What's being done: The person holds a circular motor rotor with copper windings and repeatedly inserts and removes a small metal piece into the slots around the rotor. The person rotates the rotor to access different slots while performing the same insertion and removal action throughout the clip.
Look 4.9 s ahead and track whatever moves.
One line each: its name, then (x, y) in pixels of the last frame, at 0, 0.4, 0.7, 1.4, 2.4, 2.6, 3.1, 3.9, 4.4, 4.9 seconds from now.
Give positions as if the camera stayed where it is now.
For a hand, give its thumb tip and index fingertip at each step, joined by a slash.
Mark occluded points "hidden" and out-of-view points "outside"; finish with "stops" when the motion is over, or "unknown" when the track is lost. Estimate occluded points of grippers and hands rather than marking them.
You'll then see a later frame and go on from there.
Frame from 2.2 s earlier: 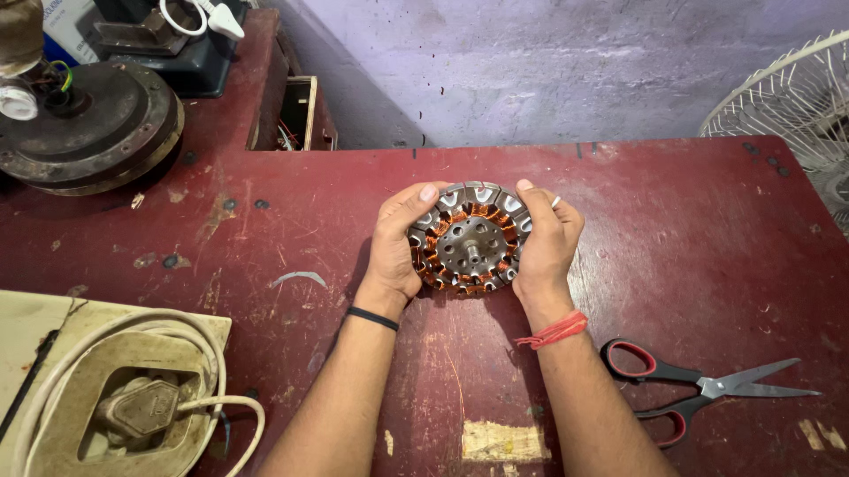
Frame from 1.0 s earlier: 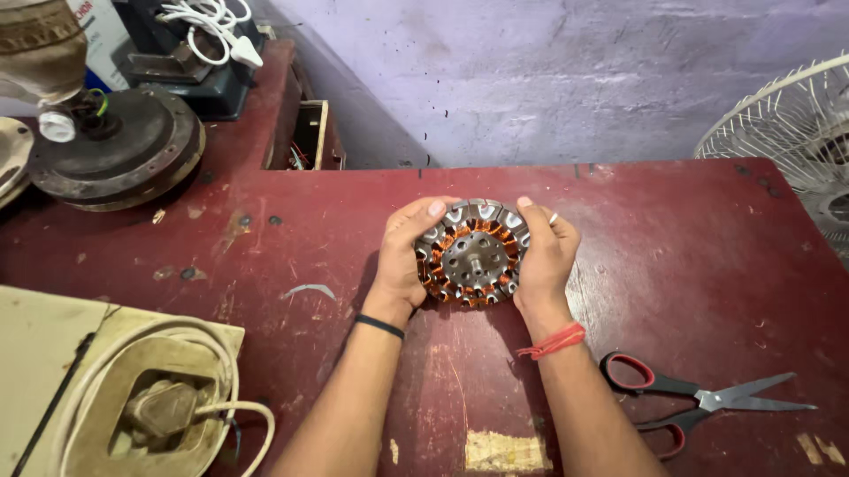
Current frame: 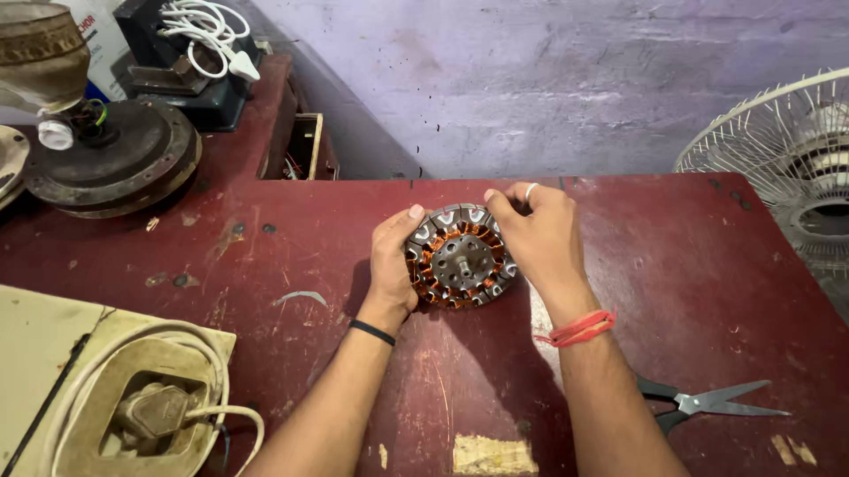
circular motor rotor with copper windings: (462, 258) (463, 257) (461, 256) (458, 257) (482, 247) (483, 247) (447, 255) (446, 257) (452, 254) (454, 254)
left hand: (414, 209)/(438, 217) (423, 208)/(438, 221) (431, 216)/(441, 219) (421, 214)/(444, 217) (470, 223)/(460, 223) (471, 220)/(465, 220) (446, 210)/(443, 208) (431, 238)/(453, 233) (425, 227)/(446, 188) (451, 209)/(446, 181)
right hand: (492, 192)/(499, 209) (494, 189)/(506, 214) (492, 200)/(511, 205) (433, 282)/(458, 285) (478, 257)/(488, 265) (483, 256)/(493, 269) (454, 266)/(454, 273) (476, 264)/(466, 266) (460, 199)/(457, 201) (464, 193)/(463, 190)

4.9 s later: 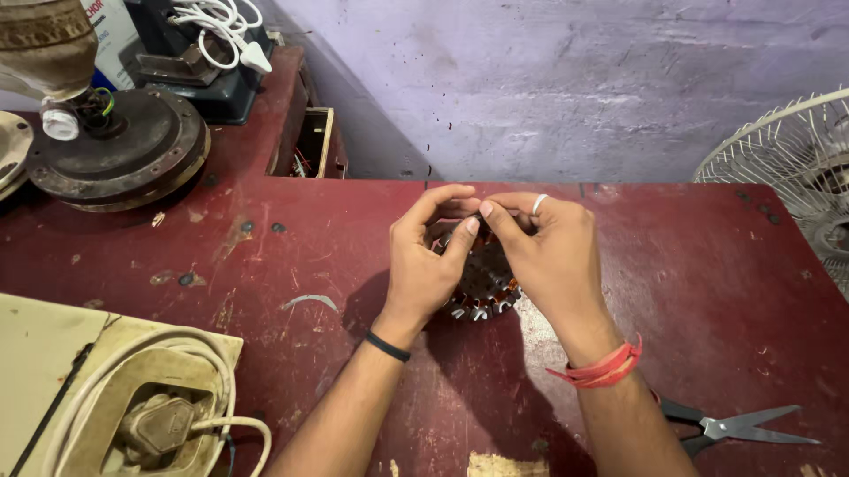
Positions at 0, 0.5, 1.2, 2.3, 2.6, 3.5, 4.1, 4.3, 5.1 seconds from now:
left hand: (476, 219)/(471, 191) (470, 212)/(474, 204) (454, 219)/(468, 209) (475, 231)/(473, 220) (478, 233)/(474, 219) (476, 234)/(478, 222) (458, 236)/(479, 222) (456, 237)/(479, 225) (492, 221)/(485, 219)
right hand: (491, 205)/(489, 201) (490, 207)/(494, 205) (481, 220)/(482, 209) (490, 223)/(494, 220) (497, 225)/(500, 220) (500, 228)/(501, 228) (509, 231)/(504, 229) (511, 234)/(506, 232) (508, 251)/(511, 257)

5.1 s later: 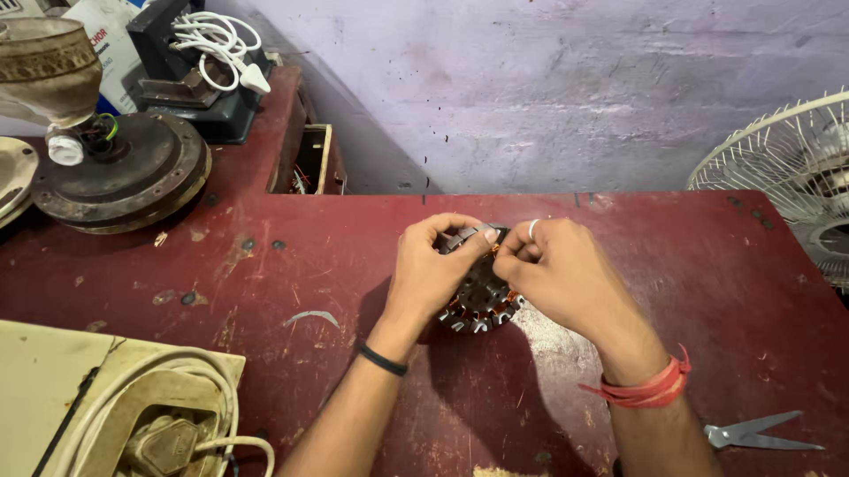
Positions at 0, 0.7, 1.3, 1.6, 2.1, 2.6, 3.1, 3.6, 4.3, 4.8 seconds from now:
left hand: (490, 234)/(484, 232) (483, 235)/(479, 236) (482, 239)/(478, 228) (470, 239)/(473, 228) (451, 230)/(472, 227) (449, 231)/(466, 227) (467, 237)/(470, 227) (471, 239)/(471, 230) (463, 238)/(469, 230) (472, 239)/(469, 232)
right hand: (507, 263)/(510, 269) (499, 269)/(499, 275) (467, 352)/(455, 350) (408, 414)/(410, 406) (481, 232)/(500, 200) (481, 239)/(475, 223) (489, 235)/(478, 221) (495, 235)/(482, 225) (505, 242)/(484, 224) (493, 234)/(482, 225)

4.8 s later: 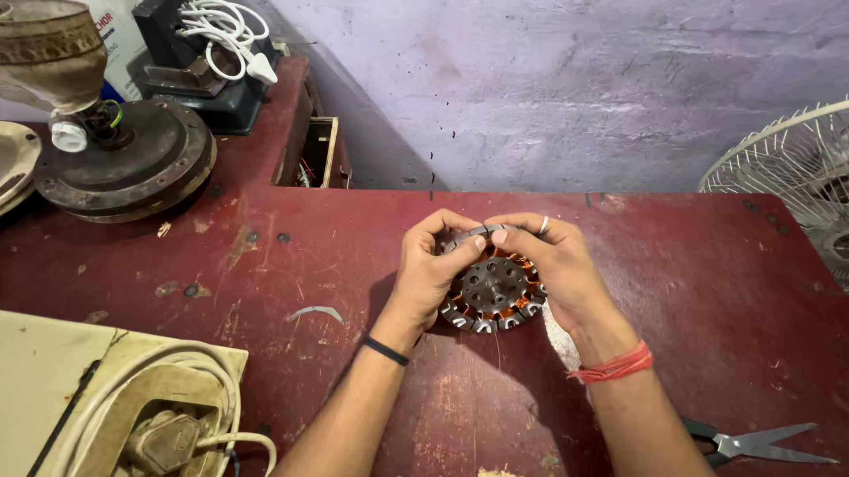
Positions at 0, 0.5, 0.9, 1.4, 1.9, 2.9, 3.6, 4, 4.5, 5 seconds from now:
left hand: (481, 241)/(478, 234) (480, 244)/(477, 237) (475, 238)/(475, 234) (481, 235)/(484, 218) (465, 259)/(498, 259) (477, 240)/(492, 242) (467, 236)/(495, 224) (459, 250)/(496, 228) (474, 243)/(498, 228) (479, 246)/(494, 232)
right hand: (503, 236)/(491, 227) (499, 243)/(488, 230) (513, 251)/(526, 255) (498, 271)/(496, 276) (512, 331)/(499, 334) (514, 212)/(511, 218) (512, 216)/(511, 223) (517, 226)/(513, 228) (518, 236)/(513, 238) (517, 253)/(520, 261)

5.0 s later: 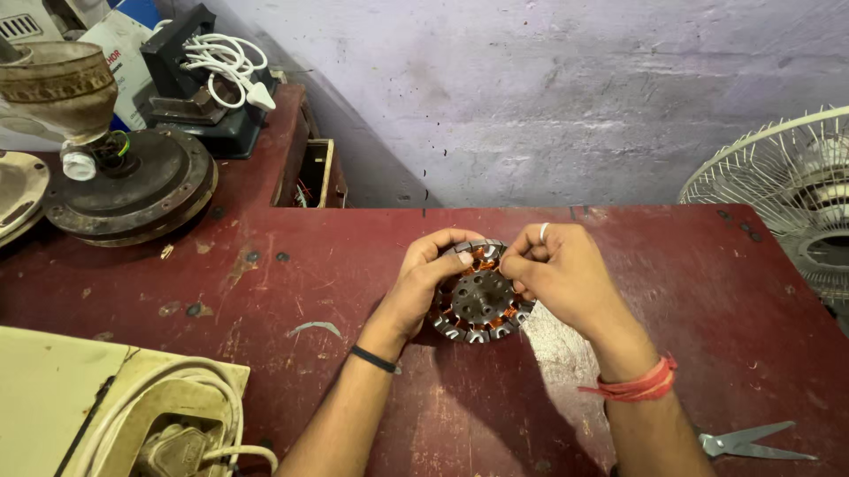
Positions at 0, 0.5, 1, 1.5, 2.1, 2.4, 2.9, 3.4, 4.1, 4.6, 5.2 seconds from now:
circular motor rotor with copper windings: (480, 291) (481, 290) (479, 290) (475, 277) (474, 272) (477, 281) (479, 294) (478, 362) (466, 369) stops
left hand: (469, 256)/(483, 243) (478, 262)/(486, 242) (474, 264)/(480, 243) (469, 253)/(461, 229) (470, 242)/(457, 220) (469, 252)/(450, 216) (467, 262)/(453, 217) (470, 327)/(477, 301) (440, 328)/(465, 309) (450, 336)/(465, 309) (470, 335)/(469, 315)
right hand: (506, 262)/(509, 269) (500, 265)/(501, 262) (497, 267)/(500, 267) (494, 256)/(501, 259) (496, 251)/(503, 252) (495, 254)/(501, 258) (496, 266)/(500, 269) (510, 332)/(510, 330) (515, 344)/(506, 342) (501, 388)/(490, 376) outside

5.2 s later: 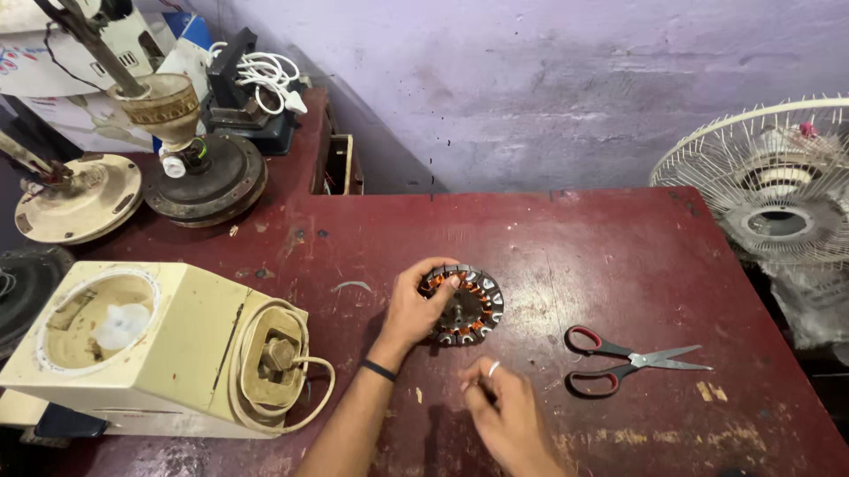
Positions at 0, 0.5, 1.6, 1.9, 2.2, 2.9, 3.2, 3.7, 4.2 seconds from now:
right hand: (473, 386)/(466, 382) (500, 289)/(510, 258) (465, 271)/(471, 250) (464, 270)/(471, 249) (465, 271)/(483, 255) (469, 297)/(473, 290) (468, 320)/(466, 314) (476, 269)/(474, 270) (461, 248)/(463, 245)

